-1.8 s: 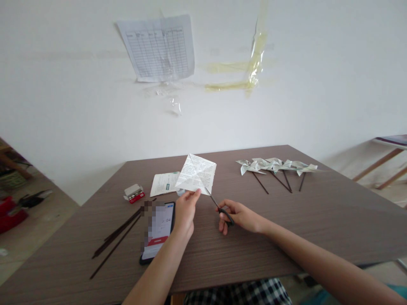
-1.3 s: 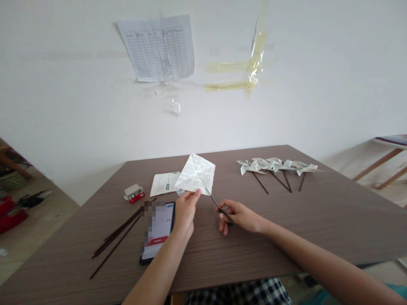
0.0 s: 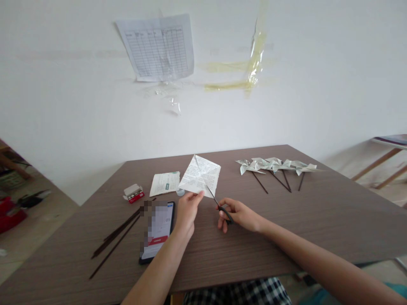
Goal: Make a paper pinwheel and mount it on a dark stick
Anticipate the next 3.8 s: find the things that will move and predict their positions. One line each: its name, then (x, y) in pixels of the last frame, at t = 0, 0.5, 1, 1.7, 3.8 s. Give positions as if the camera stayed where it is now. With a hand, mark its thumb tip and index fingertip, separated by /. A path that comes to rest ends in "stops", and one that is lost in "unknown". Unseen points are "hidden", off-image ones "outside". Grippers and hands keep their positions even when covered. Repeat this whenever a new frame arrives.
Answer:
black-handled scissors: (219, 207) (220, 207) (220, 207) (220, 204) (232, 192)
right hand: (215, 215)/(218, 211) (215, 215)/(218, 211) (215, 214)/(218, 212) (216, 211)/(218, 209) (226, 197)/(229, 192)

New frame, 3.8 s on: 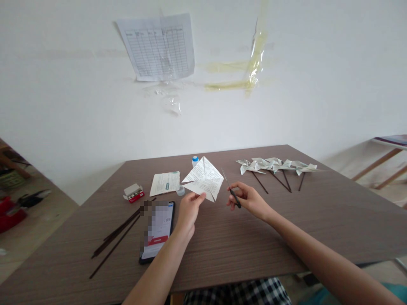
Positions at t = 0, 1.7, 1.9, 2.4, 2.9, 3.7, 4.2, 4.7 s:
square of printed paper with diagonal cuts: (204, 180) (217, 185) (217, 186) (219, 192) (219, 186) (219, 185) stops
black-handled scissors: (232, 192) (236, 187) (236, 186) (239, 184) stops
left hand: (206, 193)/(206, 197) (212, 198)/(209, 199) (211, 198)/(208, 198) (205, 197)/(206, 196) (214, 195)/(211, 198) (217, 201)/(215, 203) stops
right hand: (226, 197)/(229, 192) (229, 192)/(234, 185) (229, 191)/(235, 184) (233, 190)/(238, 183) (232, 187)/(241, 180) stops

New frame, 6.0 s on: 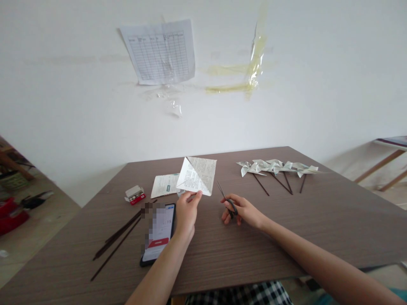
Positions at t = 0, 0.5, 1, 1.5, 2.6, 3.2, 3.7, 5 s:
square of printed paper with diagonal cuts: (197, 175) (195, 177) (199, 174) (198, 174) (200, 175) (199, 175) (203, 176) (206, 178)
black-handled scissors: (227, 202) (223, 211) (222, 209) stops
right hand: (220, 202)/(221, 204) (217, 215)/(219, 216) (217, 218)/(219, 213) stops

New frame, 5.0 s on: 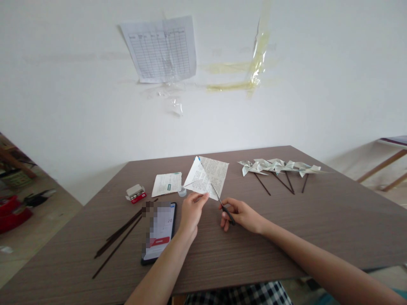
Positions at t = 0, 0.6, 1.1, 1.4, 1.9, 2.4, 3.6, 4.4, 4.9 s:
square of printed paper with diagonal cuts: (207, 177) (209, 179) (209, 179) (209, 180) (202, 187) (215, 199) (220, 201) (217, 208) (221, 218)
black-handled scissors: (223, 208) (224, 206) (224, 206) (224, 206) (231, 207) (244, 186) (243, 190) (233, 191) (221, 196)
left hand: (209, 194)/(209, 197) (210, 195)/(211, 199) (210, 195)/(211, 200) (210, 195)/(211, 199) (203, 194)/(204, 199) (207, 205)/(208, 211) (209, 212)/(214, 203) (204, 222)/(209, 208) (210, 207)/(216, 202)
right hand: (217, 216)/(220, 212) (217, 214)/(220, 210) (217, 215)/(220, 210) (217, 214)/(221, 210) (230, 212)/(225, 204) (250, 190)/(244, 185) (250, 193)/(244, 191) (248, 194)/(240, 195) (231, 200)/(227, 202)

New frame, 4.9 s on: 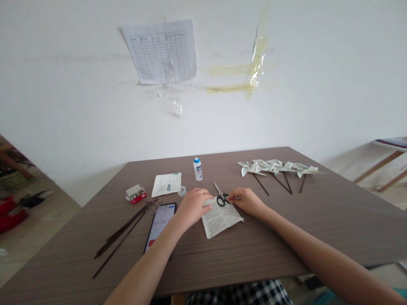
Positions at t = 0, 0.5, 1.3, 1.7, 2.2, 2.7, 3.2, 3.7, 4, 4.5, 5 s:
square of printed paper with diagonal cuts: (221, 218) (221, 220) (223, 213) (224, 213) (224, 213) (224, 213) (222, 210) (223, 208) (218, 209) stops
black-handled scissors: (221, 196) (222, 195) (202, 196) (197, 188) (193, 182) (191, 179) stops
left hand: (210, 207)/(216, 202) (219, 206)/(220, 207) (196, 205)/(199, 209) (190, 195)/(194, 200) (191, 188)/(196, 187) (191, 180)/(196, 185) (199, 186)/(204, 185) (220, 216)/(221, 203) (221, 217)/(220, 203) (221, 217)/(220, 202) (213, 220)/(214, 204)
right hand: (230, 200)/(226, 202) (228, 217)/(227, 216) (233, 213)/(234, 211) (233, 211)/(234, 212) (234, 212)/(233, 210) (235, 210)/(229, 207) (233, 206)/(227, 205) (228, 207)/(219, 200) (227, 211)/(215, 201) (231, 206)/(220, 198) (227, 191)/(221, 185)

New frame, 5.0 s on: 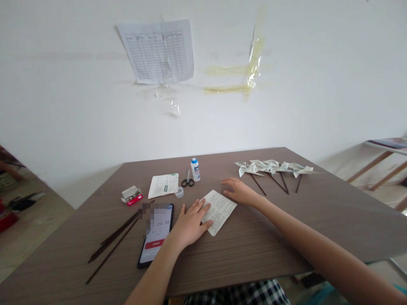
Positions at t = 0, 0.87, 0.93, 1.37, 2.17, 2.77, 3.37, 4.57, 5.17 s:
glue bottle with blue top: (195, 169) (194, 170) (195, 170) (204, 171) (226, 173) (228, 177) (228, 181) (222, 190) (217, 192)
right hand: (224, 191)/(218, 185) (197, 177)/(196, 163) (197, 176)/(196, 164) unknown

